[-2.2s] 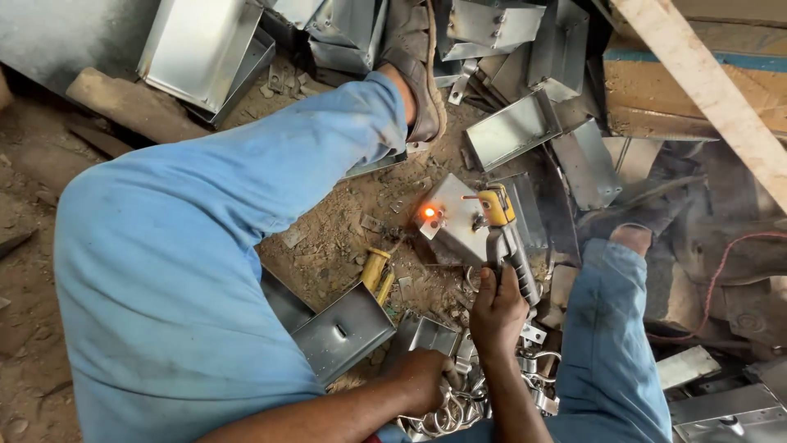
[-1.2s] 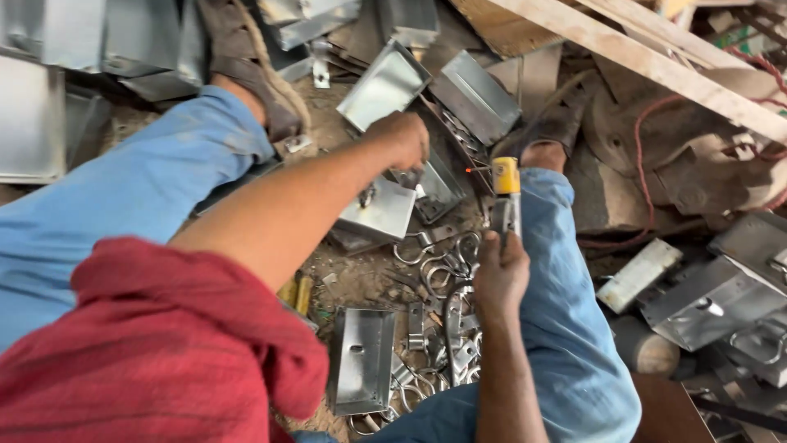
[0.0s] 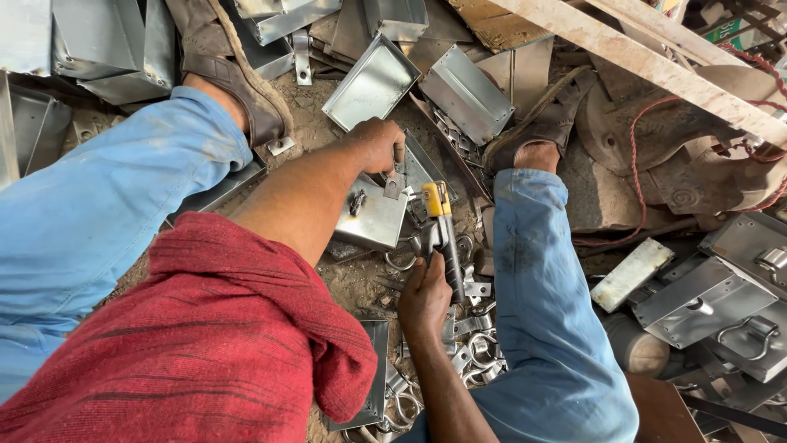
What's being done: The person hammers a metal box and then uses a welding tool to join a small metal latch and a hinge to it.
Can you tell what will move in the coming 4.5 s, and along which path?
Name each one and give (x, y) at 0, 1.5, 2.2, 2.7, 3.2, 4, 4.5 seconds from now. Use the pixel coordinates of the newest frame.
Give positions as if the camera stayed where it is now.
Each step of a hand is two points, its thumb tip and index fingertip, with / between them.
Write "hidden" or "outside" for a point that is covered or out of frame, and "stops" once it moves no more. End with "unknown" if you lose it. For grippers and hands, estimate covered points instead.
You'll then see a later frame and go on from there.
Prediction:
yellow and black welding electrode holder: (440, 229) (435, 228) (429, 227) (429, 227) (428, 228) (459, 229) (446, 227)
right hand: (424, 258)/(423, 259) (416, 260)/(413, 262) (408, 257)/(410, 265) (409, 256)/(410, 264) (408, 257)/(410, 264) (428, 258)/(428, 265) (423, 254)/(424, 265)

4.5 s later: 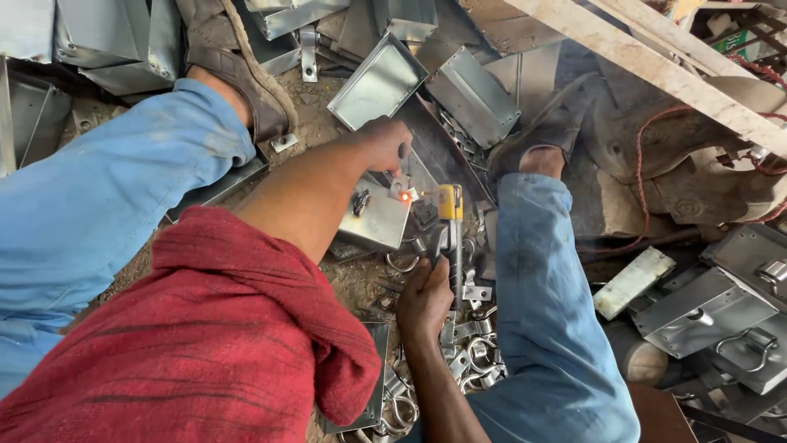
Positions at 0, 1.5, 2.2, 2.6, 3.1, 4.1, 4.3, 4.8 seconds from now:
yellow and black welding electrode holder: (450, 231) (430, 232) (426, 225) (446, 218) (438, 235) (435, 240) (442, 250) (438, 238)
small metal hinge tab with hole: (401, 187) hidden hidden (361, 204) stops
left hand: (395, 173)/(401, 156) (385, 407)/(396, 377) (388, 404)/(398, 377) (392, 406)/(402, 376) (395, 408)/(404, 379) (392, 410)/(402, 386) (391, 410)/(402, 383) (397, 411)/(406, 383)
right hand: (426, 258)/(426, 268) (414, 254)/(419, 252) (415, 256)/(421, 252) (428, 256)/(434, 258) (424, 267)/(432, 268) (426, 271)/(420, 272) (419, 276)/(425, 273) (423, 272)/(431, 270)

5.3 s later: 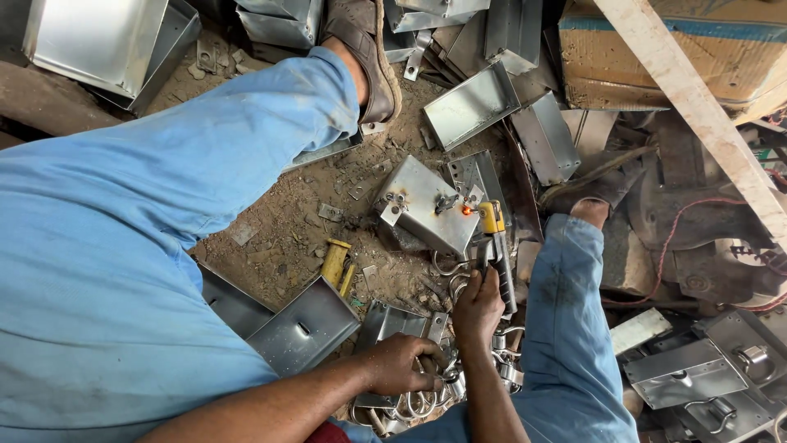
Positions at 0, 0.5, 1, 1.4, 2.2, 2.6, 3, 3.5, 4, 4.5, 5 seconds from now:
yellow and black welding electrode holder: (497, 246) (496, 246) (495, 247) (494, 247) (503, 251) (492, 273) (501, 245) (499, 250) (501, 259) (484, 302) (454, 314)
left hand: (438, 390)/(442, 366) (439, 390)/(443, 366) (437, 388)/(442, 367) (438, 391)/(443, 367) (439, 392)/(443, 367) (438, 381)/(444, 363) (436, 382)/(442, 363) (440, 381)/(444, 363) (437, 382)/(442, 362) (440, 369)/(444, 348) (441, 380)/(438, 364)
right hand: (478, 271)/(480, 272) (477, 271)/(477, 274) (476, 270)/(475, 276) (475, 271)/(474, 278) (487, 276)/(477, 284) (492, 293)/(479, 293) (484, 264)/(484, 275) (483, 265)/(483, 271) (493, 273)/(498, 268) (496, 314)/(484, 315) (466, 308)/(457, 314)

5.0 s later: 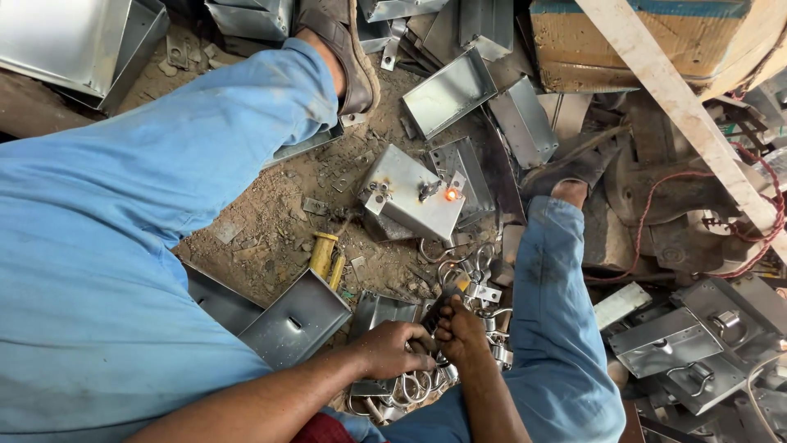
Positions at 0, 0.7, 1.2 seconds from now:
yellow and black welding electrode holder: (444, 303) (435, 304) (429, 293)
left hand: (433, 367)/(430, 352) (424, 408)/(412, 403) (369, 424)/(359, 421)
right hand: (455, 296)/(447, 303) (440, 295)/(437, 313) (461, 280)/(456, 299)

